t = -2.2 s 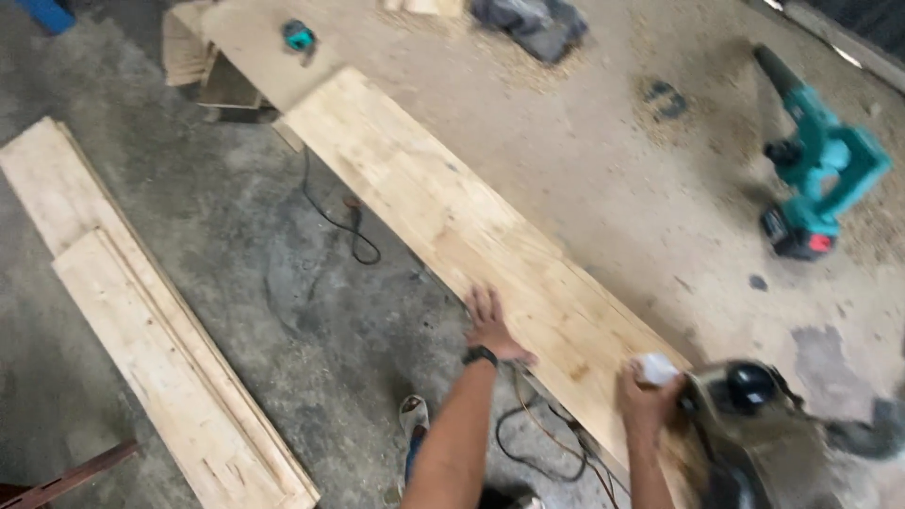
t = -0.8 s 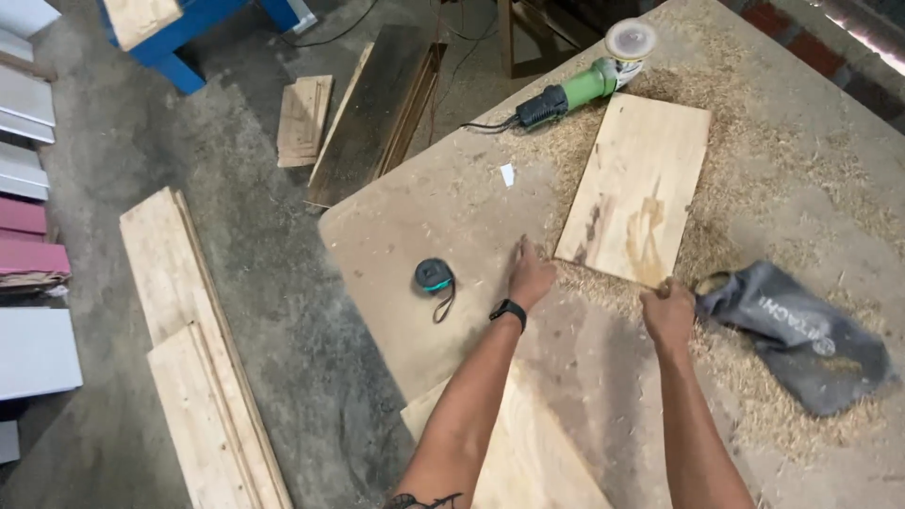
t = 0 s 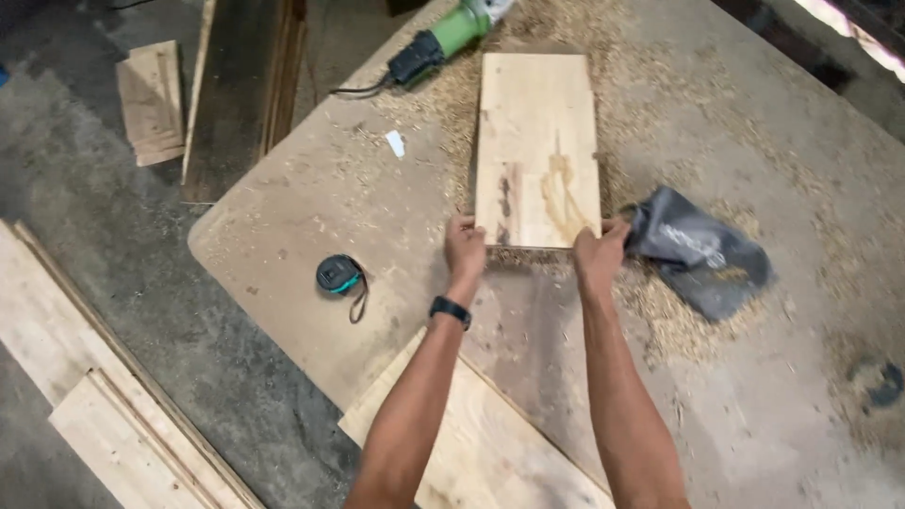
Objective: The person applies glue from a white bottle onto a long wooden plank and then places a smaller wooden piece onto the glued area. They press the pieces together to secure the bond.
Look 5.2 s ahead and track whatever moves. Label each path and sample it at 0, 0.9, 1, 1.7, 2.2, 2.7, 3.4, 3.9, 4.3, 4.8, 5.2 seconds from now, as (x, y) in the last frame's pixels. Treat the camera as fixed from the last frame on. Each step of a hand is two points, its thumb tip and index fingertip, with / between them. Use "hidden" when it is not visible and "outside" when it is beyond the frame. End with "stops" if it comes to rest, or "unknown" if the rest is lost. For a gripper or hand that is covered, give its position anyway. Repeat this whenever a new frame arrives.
short stained wooden board: (537, 150) (621, 361) (620, 355) (594, 350) stops
left hand: (478, 229)/(473, 219) outside/(621, 496) outside/(624, 502) outside outside outside outside outside stops
right hand: (588, 235)/(602, 226) (738, 498)/(748, 468) (732, 490)/(742, 459) (730, 441)/(740, 424) (716, 421)/(718, 424) outside outside outside outside outside outside

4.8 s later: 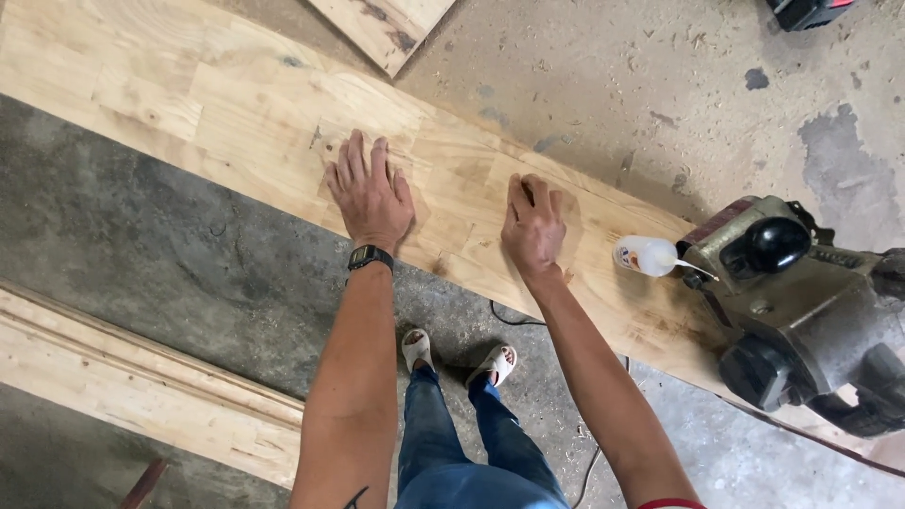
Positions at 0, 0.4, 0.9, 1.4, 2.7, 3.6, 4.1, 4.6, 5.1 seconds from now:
left hand: (400, 174)/(381, 141) (400, 174)/(382, 143) (398, 172)/(380, 141) outside (519, 181)/(509, 168) (516, 178)/(516, 149) (515, 182)/(516, 150) (518, 184)/(515, 142) (512, 188)/(510, 172)
right hand: (512, 193)/(512, 180) (521, 195)/(521, 176) (554, 193)/(561, 174) (568, 190)/(575, 172) stops

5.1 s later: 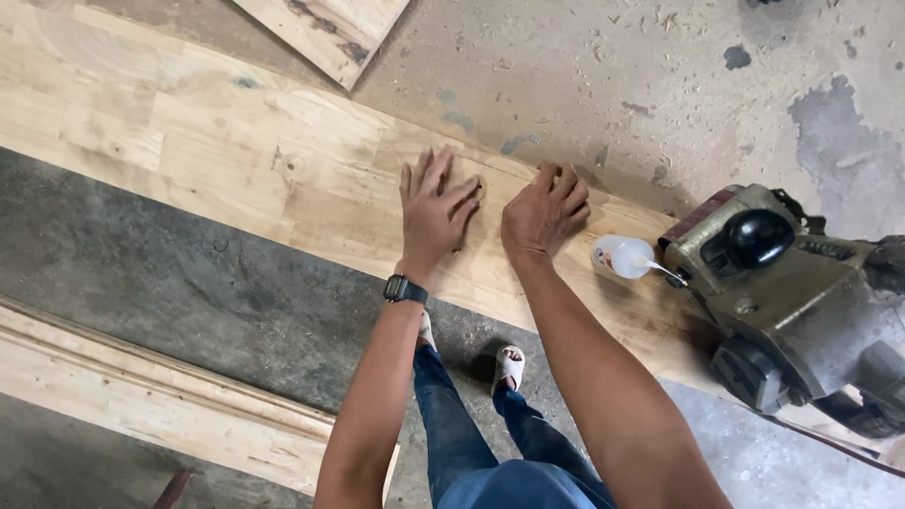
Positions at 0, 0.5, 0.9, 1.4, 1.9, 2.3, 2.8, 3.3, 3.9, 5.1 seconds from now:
left hand: (479, 195)/(477, 178) (486, 183)/(477, 178) (479, 189)/(476, 185) (488, 185)/(483, 183) (394, 45)/(364, 21) (415, 11)/outside (417, 4)/outside outside/(407, 3) (487, 173)/(480, 176) (477, 179)/(478, 163)

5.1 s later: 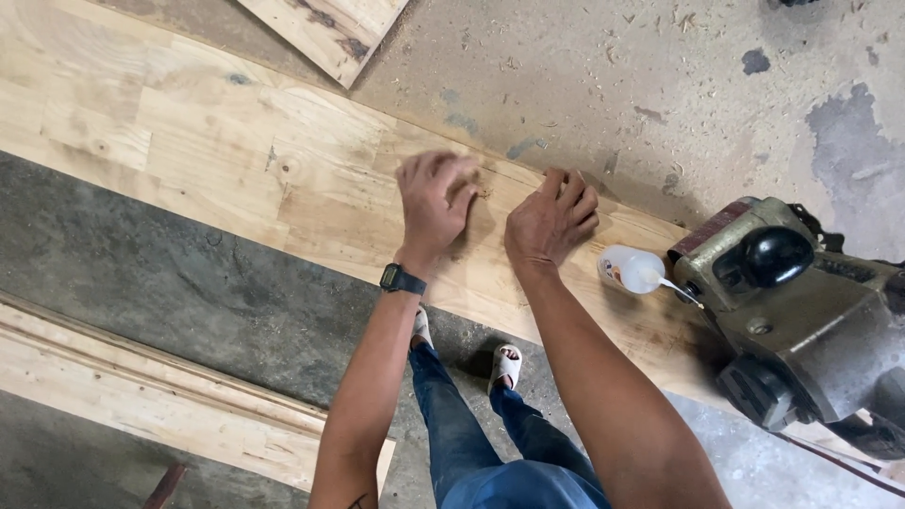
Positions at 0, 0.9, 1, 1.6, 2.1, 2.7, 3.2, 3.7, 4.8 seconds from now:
left hand: (479, 184)/(481, 168) (486, 187)/(483, 152) (479, 179)/(481, 152) (497, 189)/(481, 148) (494, 192)/(482, 147) (490, 185)/(488, 149) (485, 197)/(486, 144) (483, 208)/(484, 162) (383, 208)/(351, 169)
right hand: (544, 196)/(547, 181) (544, 196)/(548, 181) (544, 196)/(548, 182) (544, 195)/(547, 181) (545, 194)/(548, 180) (542, 194)/(546, 179) (543, 195)/(546, 181) (545, 194)/(547, 180) (587, 282)/(654, 281)

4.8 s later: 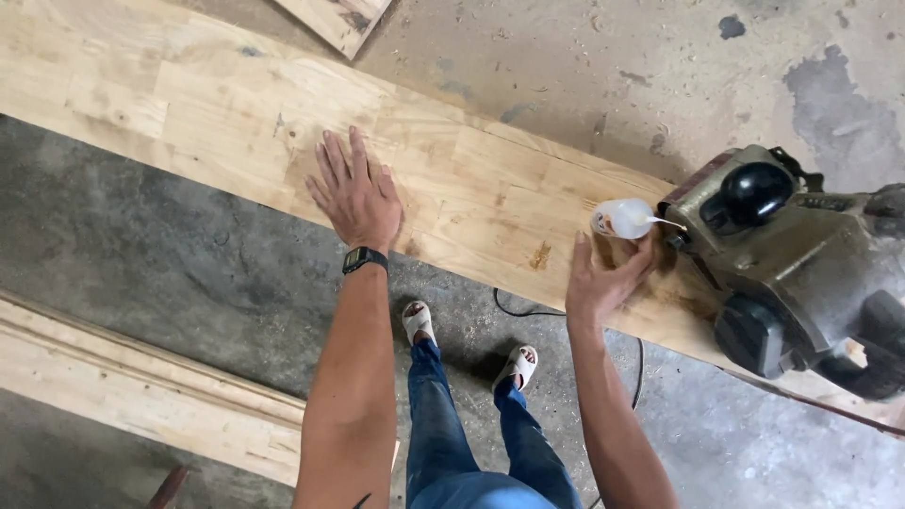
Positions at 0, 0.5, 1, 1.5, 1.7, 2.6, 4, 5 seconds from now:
white glue bottle: (624, 218) (557, 228) (583, 201) (577, 190) (578, 187) (574, 185) (570, 183) (584, 205)
right hand: (579, 236)/(643, 230) (539, 243)/(580, 217) (584, 195)/(589, 197) (576, 178)/(583, 185) (578, 176)/(586, 183) (575, 172)/(584, 180) (571, 172)/(580, 181) (565, 224)/(607, 187)

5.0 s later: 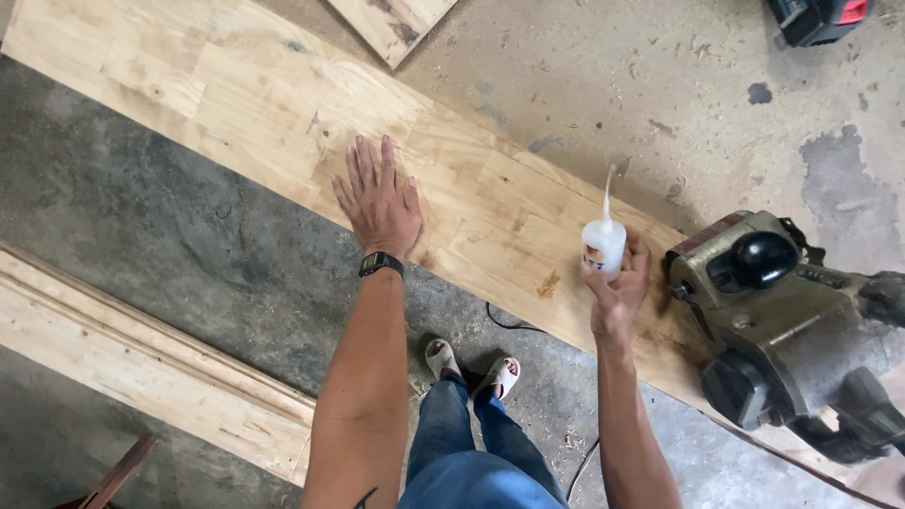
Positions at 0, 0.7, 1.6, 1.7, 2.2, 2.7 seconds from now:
white glue bottle: (602, 247) (670, 134) (669, 132) (669, 132) (669, 132) (600, 74)
left hand: (411, 180)/(386, 138) (412, 178)/(381, 132) (420, 191)/(412, 173) (458, 209)/(449, 196) (699, 185)/(653, 116) (620, 85)/(579, 70)
right hand: (580, 261)/(624, 231) (639, 136)/(702, 133) outside outside outside (820, 453)/(809, 423)

